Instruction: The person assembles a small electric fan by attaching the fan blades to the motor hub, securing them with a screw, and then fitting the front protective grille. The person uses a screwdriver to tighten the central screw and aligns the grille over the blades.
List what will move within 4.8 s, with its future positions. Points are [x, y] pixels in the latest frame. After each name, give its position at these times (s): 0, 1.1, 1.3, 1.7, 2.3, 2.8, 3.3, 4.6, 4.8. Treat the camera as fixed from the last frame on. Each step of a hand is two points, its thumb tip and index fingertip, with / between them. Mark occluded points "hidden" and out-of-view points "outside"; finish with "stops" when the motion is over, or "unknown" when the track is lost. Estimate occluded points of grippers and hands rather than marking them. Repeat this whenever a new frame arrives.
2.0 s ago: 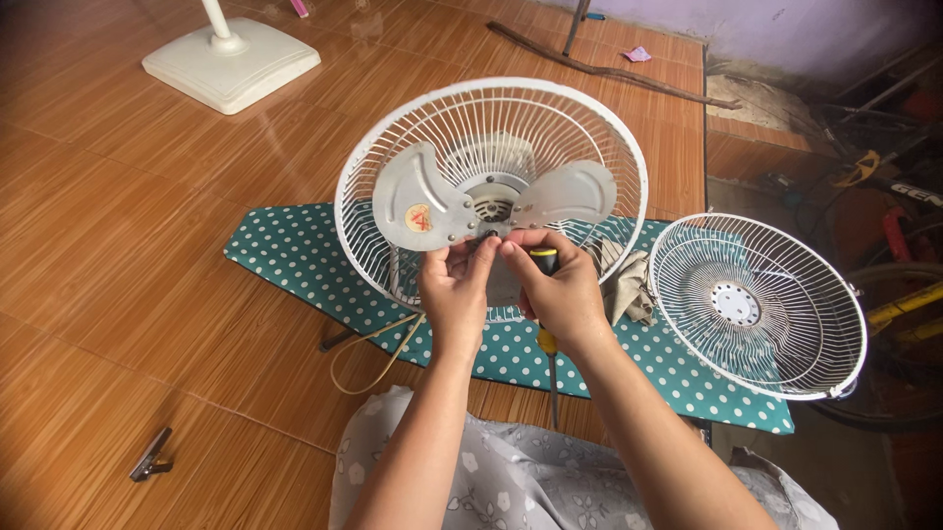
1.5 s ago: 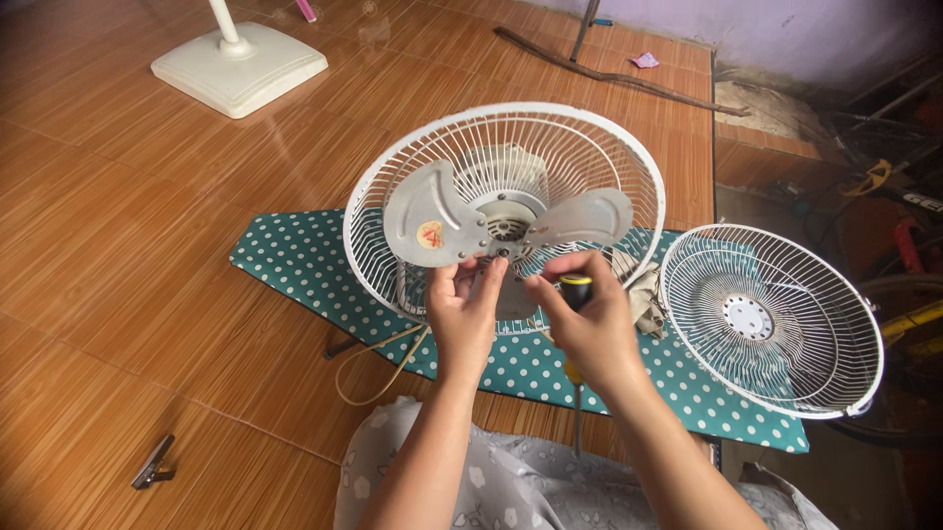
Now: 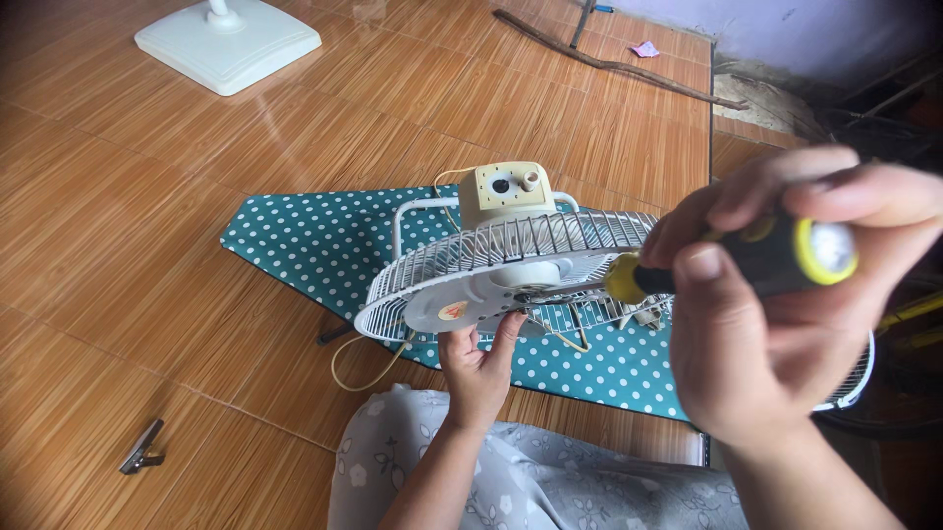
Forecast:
black and yellow screwdriver: [693, 271] [608, 315] [588, 313] [596, 294] [608, 284] [591, 281] [591, 288] [565, 302] [567, 301]
right hand: [709, 242]/[813, 218] [627, 298]/[700, 285] [606, 294]/[654, 250] [654, 314]/[635, 243] [659, 324]/[691, 226] [651, 321]/[639, 233] [637, 319]/[667, 251] [656, 278]/[576, 273] [644, 277]/[578, 244]

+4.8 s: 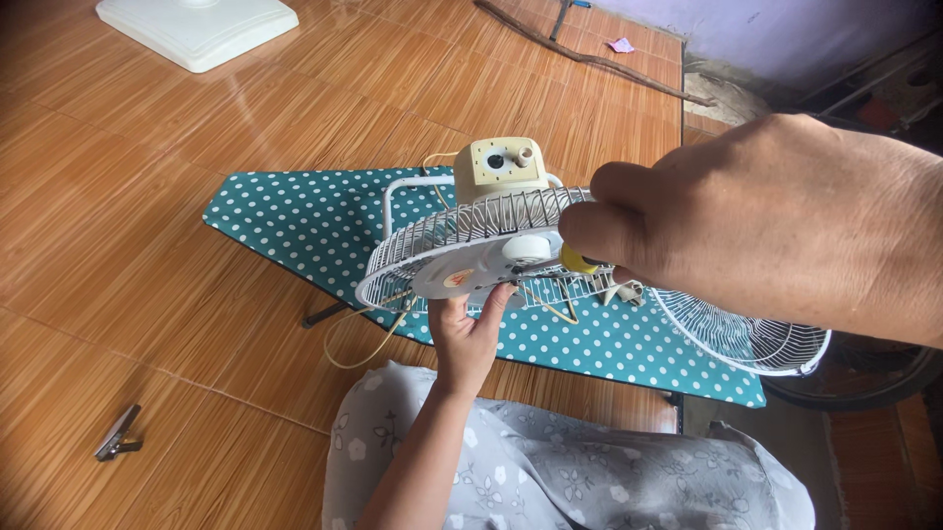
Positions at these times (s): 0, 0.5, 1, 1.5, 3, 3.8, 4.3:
white electric fan body with rear cage: [507, 222] [505, 220] [511, 182] [513, 179] [522, 153] [521, 145] [515, 141]
gray three-blade fan propeller: [501, 274] [499, 269] [507, 221] [508, 216] [521, 190] [518, 174] [511, 172]
black and yellow screwdriver: [579, 258] [584, 249] [803, 248] [660, 346] [633, 333] stops
left hand: [509, 286]/[492, 266] [508, 287]/[486, 265] [502, 236]/[477, 211] [500, 234]/[460, 204] [372, 182]/[387, 175] [364, 193]/[356, 168] [416, 236]/[342, 207]
right hand: [655, 233]/[590, 204] [631, 254]/[584, 187] [799, 274]/[843, 222] [657, 368]/[685, 351] [644, 142]/[599, 148] [644, 158]/[637, 135] [625, 182]/[630, 155]

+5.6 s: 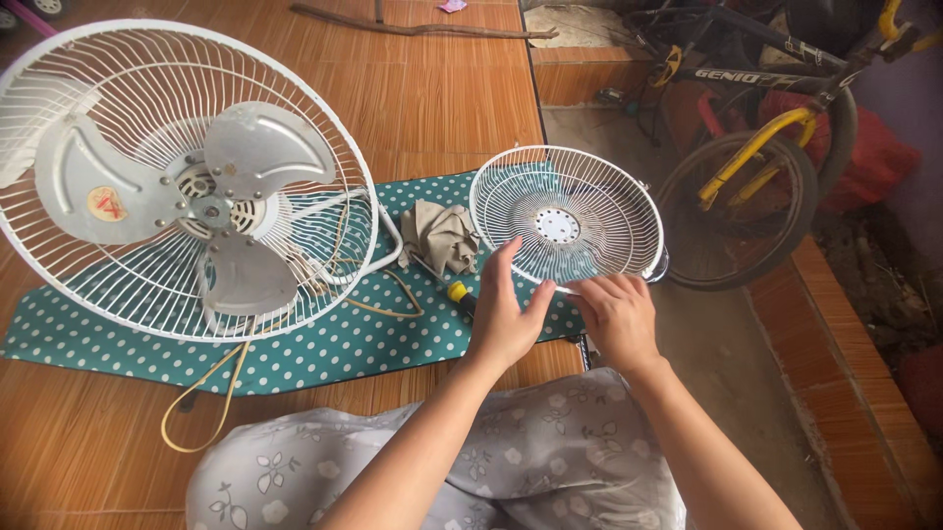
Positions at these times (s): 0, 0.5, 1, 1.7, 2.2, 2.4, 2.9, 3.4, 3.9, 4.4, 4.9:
white electric fan body with rear cage: [192, 180] [192, 180] [192, 180] [192, 180] [192, 180] [192, 180] [192, 180] [211, 208] [218, 210] [229, 213] [231, 210]
gray three-blade fan propeller: [209, 212] [209, 212] [209, 212] [209, 212] [209, 212] [209, 212] [209, 212] [225, 220] [230, 219] [243, 222] [244, 224]
white round front fan grille: [561, 221] [649, 205] [575, 308] [453, 402] [409, 396] [384, 407] [258, 292] [222, 234] [227, 232] [239, 238] [240, 238]
left hand: [548, 281]/[516, 235] [504, 273]/[490, 237] [441, 379]/[422, 312] [318, 443]/[377, 417] [222, 451]/[245, 425] [173, 419]/[202, 401] [135, 375]/[48, 315] [146, 260]/[46, 233] [144, 257]/[60, 230] [165, 267]/[66, 235] [170, 264]/[52, 239]
right hand: [573, 299]/[572, 288] [678, 329]/[666, 315] [674, 448]/[665, 401] [600, 185]/[573, 215] [559, 220]/[531, 235] [527, 244]/[522, 253] [428, 166]/[433, 122] [320, 146]/[348, 90] [329, 150]/[356, 99] [342, 163]/[368, 106] [343, 162]/[371, 114]

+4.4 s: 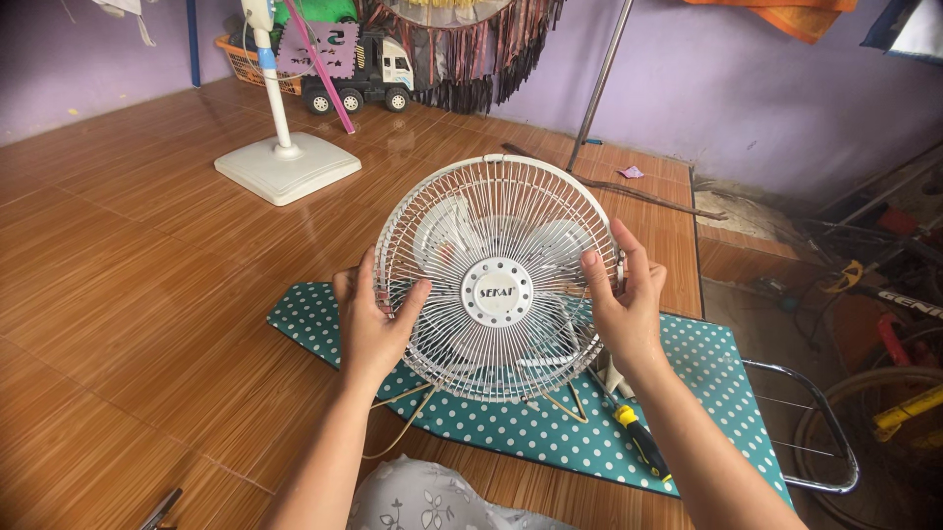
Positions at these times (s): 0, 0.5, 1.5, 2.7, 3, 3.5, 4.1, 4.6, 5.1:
gray three-blade fan propeller: [497, 277] [496, 278] [495, 273] [494, 270] [493, 271] [494, 268] [492, 264] [478, 268] [487, 271]
white round front fan grille: [497, 289] [496, 288] [493, 281] [490, 281] [491, 281] [491, 278] [489, 274] [475, 277] [485, 279]
left hand: [427, 289]/[375, 245] [430, 288]/[367, 245] [427, 286]/[372, 249] [450, 343]/[412, 321] [455, 341]/[409, 318] [457, 336]/[411, 314] stops
right hand: [584, 258]/[615, 223] [583, 257]/[611, 229] [622, 256]/[614, 250] [620, 263]/[626, 242] [622, 264]/[627, 240] [621, 267]/[627, 235] [620, 277]/[623, 237] [652, 198]/[619, 197] [598, 174]/[564, 198]

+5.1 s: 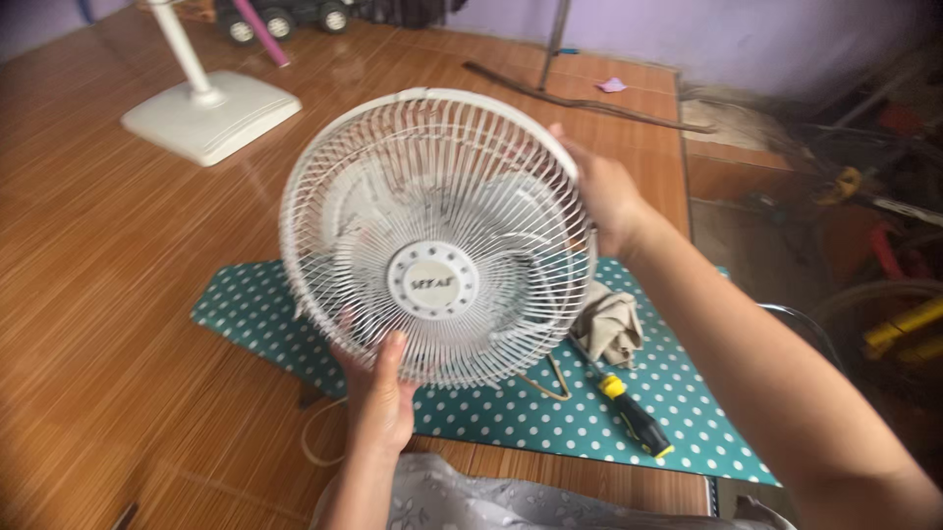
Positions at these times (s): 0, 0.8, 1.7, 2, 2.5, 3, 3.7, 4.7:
white electric fan body with rear cage: [439, 233] [463, 231] [460, 230] [456, 232] [446, 232] [444, 229] [446, 217] [433, 218]
gray three-blade fan propeller: [436, 253] [462, 248] [460, 247] [454, 247] [447, 238] [445, 233] [448, 224] [433, 218]
white round front fan grille: [433, 265] [463, 255] [462, 251] [454, 253] [449, 246] [444, 239] [448, 231] [429, 236]
left hand: [398, 338]/[348, 310] [400, 333]/[310, 297] [388, 340]/[346, 302] [392, 332]/[344, 295] [419, 343]/[367, 325] [423, 329]/[381, 319] [429, 322]/[378, 317] [414, 344]/[388, 312]
right hand: [562, 120]/[524, 152] [601, 281]/[551, 238] [597, 276]/[555, 236] [594, 278]/[544, 242] [609, 296]/[551, 268] [525, 377]/[495, 359] [581, 335]/[529, 314] [495, 371]/[543, 306]

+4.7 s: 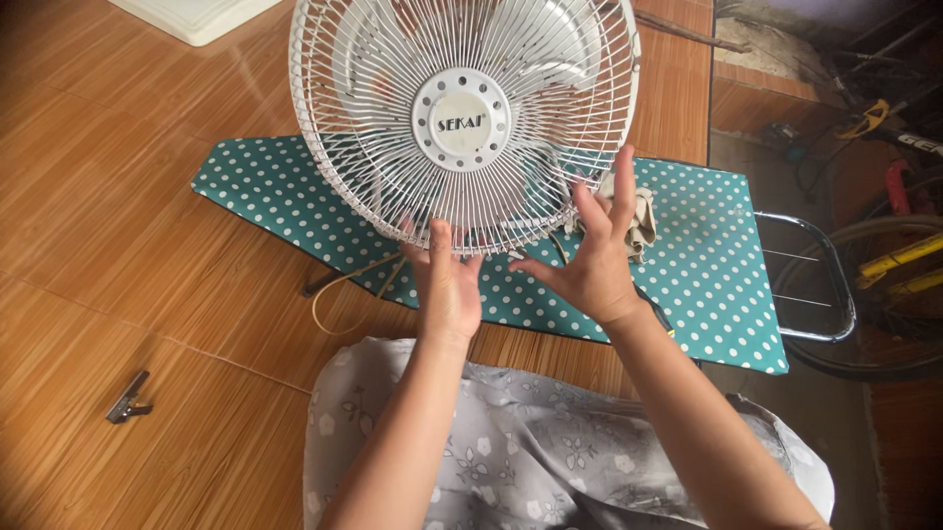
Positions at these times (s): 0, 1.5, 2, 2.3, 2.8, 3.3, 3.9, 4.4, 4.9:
gray three-blade fan propeller: [464, 100] [465, 103] [465, 99] [466, 101] [465, 100] [464, 100] [456, 98] [467, 102] [465, 124]
white round front fan grille: [461, 115] [466, 116] [464, 113] [465, 111] [464, 111] [463, 111] [453, 108] [470, 109] [463, 135]
left hand: [438, 225]/[407, 205] [436, 233]/[440, 199] [432, 224]/[443, 198] [431, 223]/[444, 198] [421, 226]/[461, 193] [418, 226]/[459, 193] [416, 227]/[461, 196] [436, 232]/[437, 205] [384, 184]/[334, 159]
right hand: [513, 267]/[578, 187] [514, 254]/[513, 175] [510, 256]/[481, 202] [513, 257]/[483, 201] [514, 265]/[457, 194] [508, 271]/[456, 198] [507, 264]/[455, 204] [508, 263]/[502, 179] [572, 171]/[619, 137]

